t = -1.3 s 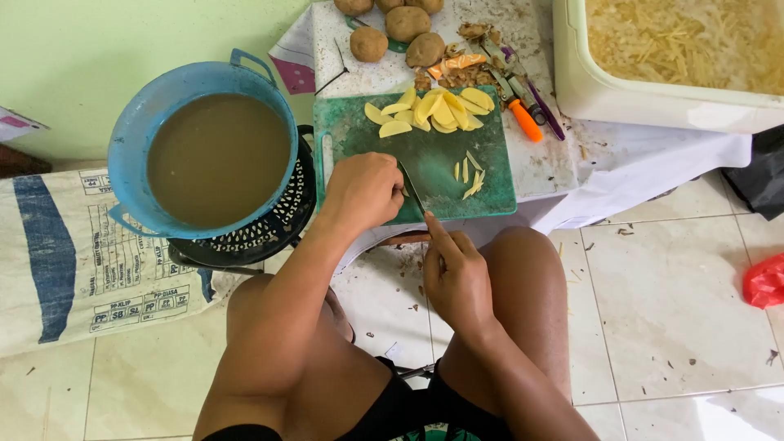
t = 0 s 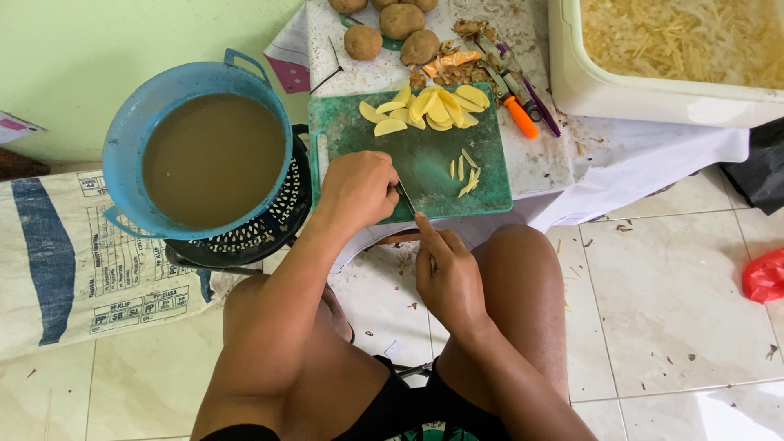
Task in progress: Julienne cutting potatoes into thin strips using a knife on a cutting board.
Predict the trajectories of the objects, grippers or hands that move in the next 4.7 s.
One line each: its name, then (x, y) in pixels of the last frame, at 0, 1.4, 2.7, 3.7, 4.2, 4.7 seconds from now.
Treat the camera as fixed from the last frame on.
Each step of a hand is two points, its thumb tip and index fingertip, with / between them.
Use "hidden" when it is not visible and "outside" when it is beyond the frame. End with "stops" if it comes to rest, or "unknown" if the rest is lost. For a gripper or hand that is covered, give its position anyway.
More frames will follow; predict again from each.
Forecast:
black-handled kitchen knife: (415, 211) (415, 209) (422, 214) (465, 205) (461, 203) (453, 207)
left hand: (386, 184)/(374, 202) (386, 185)/(376, 201) (365, 164)/(370, 160) (440, 212)/(447, 174) (445, 222)/(458, 172) (443, 218)/(471, 170)
right hand: (427, 248)/(416, 215) (426, 243)/(415, 210) (440, 250)/(426, 217) (463, 240)/(457, 212) (456, 236)/(451, 208) (451, 228)/(446, 201)

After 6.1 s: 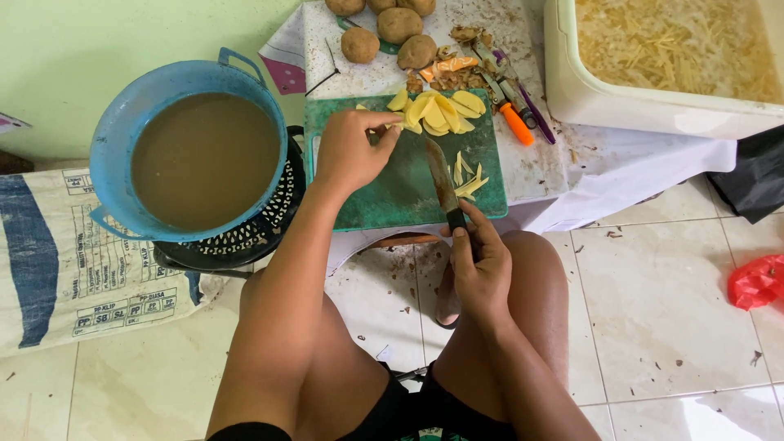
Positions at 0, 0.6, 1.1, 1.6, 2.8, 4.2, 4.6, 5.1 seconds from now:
black-handled kitchen knife: (450, 202) (432, 212) (426, 215) (443, 208) (420, 213) (414, 207) (417, 207) (436, 205)
peeled potato slice: (383, 125) (395, 177) (395, 184) hidden (397, 188) stops
left hand: (391, 130)/(402, 120) (388, 174)/(392, 161) (385, 175)/(383, 171) (429, 196)/(437, 191) (390, 189)/(389, 191) stops
right hand: (464, 233)/(465, 202) (442, 240)/(440, 209) (435, 242)/(432, 212) (456, 237)/(455, 206) (432, 240)/(422, 212) (428, 239)/(417, 208) (433, 241)/(420, 212) (449, 234)/(440, 202)

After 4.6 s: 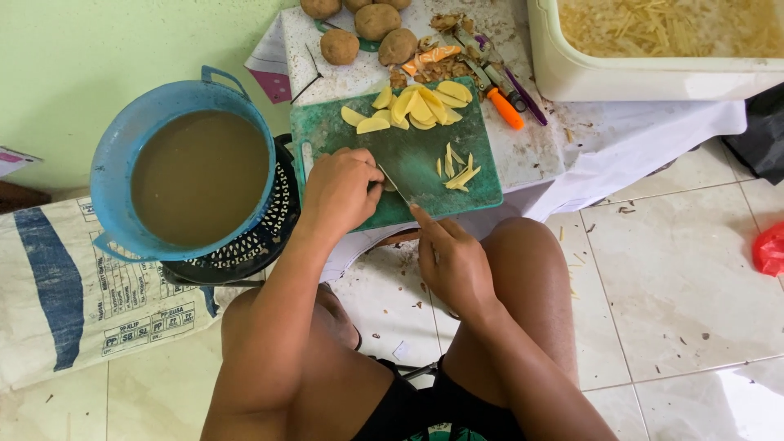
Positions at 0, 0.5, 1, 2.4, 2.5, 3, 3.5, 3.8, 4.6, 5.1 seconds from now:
black-handled kitchen knife: (408, 202) (427, 199) (408, 202) (405, 202) (403, 201) (416, 198) (404, 205) stops
left hand: (378, 182)/(384, 183) (382, 183)/(385, 183) (380, 183)/(384, 187) (377, 181)/(377, 190) (377, 183)/(376, 191) (378, 182)/(374, 191) (377, 183)/(372, 195) (375, 181)/(372, 194) (378, 180)/(378, 186) (378, 181)/(373, 193)
right hand: (428, 235)/(412, 207) (443, 226)/(430, 195) (428, 236)/(414, 205) (424, 232)/(410, 204) (420, 232)/(406, 204) (433, 224)/(419, 195) (420, 236)/(406, 206) (422, 236)/(408, 208) (426, 240)/(411, 211) (428, 240)/(414, 211)

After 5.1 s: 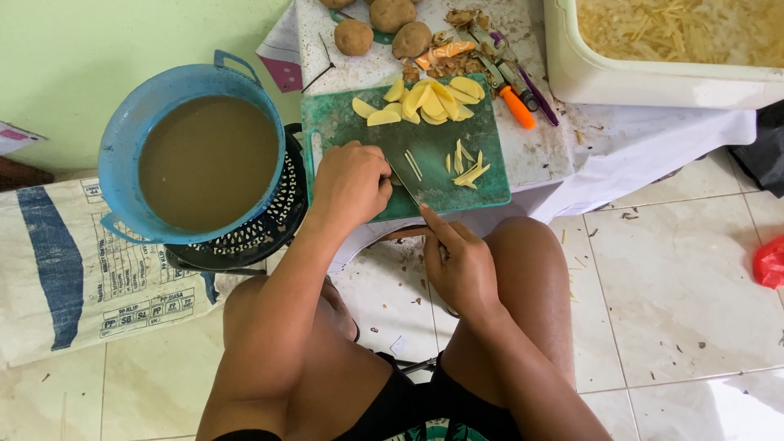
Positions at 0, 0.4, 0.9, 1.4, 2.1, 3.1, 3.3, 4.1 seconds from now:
black-handled kitchen knife: (416, 202) (416, 201) (432, 196) (412, 203) (406, 197) (412, 205) stops
right hand: (434, 236)/(421, 206) (432, 231)/(419, 199) (446, 228)/(435, 199) (425, 235)/(412, 205) (420, 227)/(408, 196) (427, 237)/(415, 207) stops

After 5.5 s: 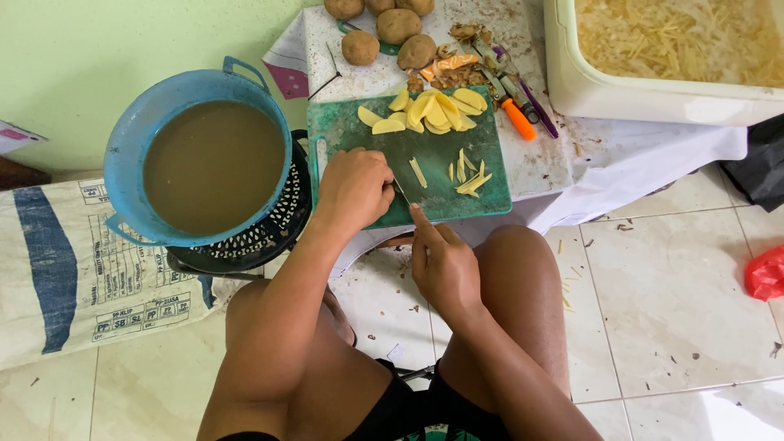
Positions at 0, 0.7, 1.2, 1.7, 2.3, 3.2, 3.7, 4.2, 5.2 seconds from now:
black-handled kitchen knife: (409, 205) (413, 204) (428, 202) (413, 209) (416, 207) (418, 209) (417, 208) (426, 201) (417, 208)
right hand: (422, 238)/(412, 205) (428, 237)/(417, 206) (440, 233)/(431, 203) (426, 241)/(414, 211) (431, 238)/(416, 207) (434, 239)/(421, 209) (431, 239)/(420, 208) (439, 229)/(428, 198) (434, 235)/(420, 205)

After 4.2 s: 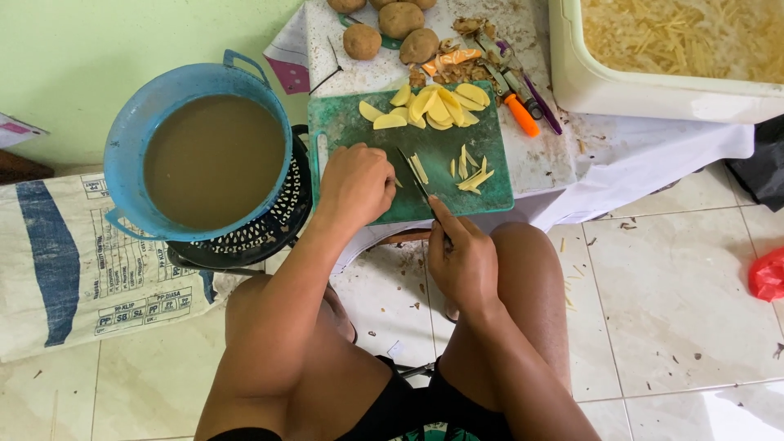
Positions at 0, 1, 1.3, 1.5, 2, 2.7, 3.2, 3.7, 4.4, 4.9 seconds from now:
left hand: (383, 178)/(376, 199) (381, 178)/(373, 198) (383, 180)/(375, 199) (383, 180)/(375, 198) (384, 179)/(373, 198) (385, 179)/(374, 199) (384, 177)/(373, 198) (375, 172)/(370, 192) (376, 174)/(374, 186) (379, 178)/(375, 182)
right hand: (440, 227)/(429, 196) (435, 233)/(421, 203) (434, 234)/(419, 203) (432, 234)/(419, 204) (435, 238)/(422, 209) (433, 240)/(421, 210) (438, 233)/(427, 203) (435, 236)/(423, 207) stops

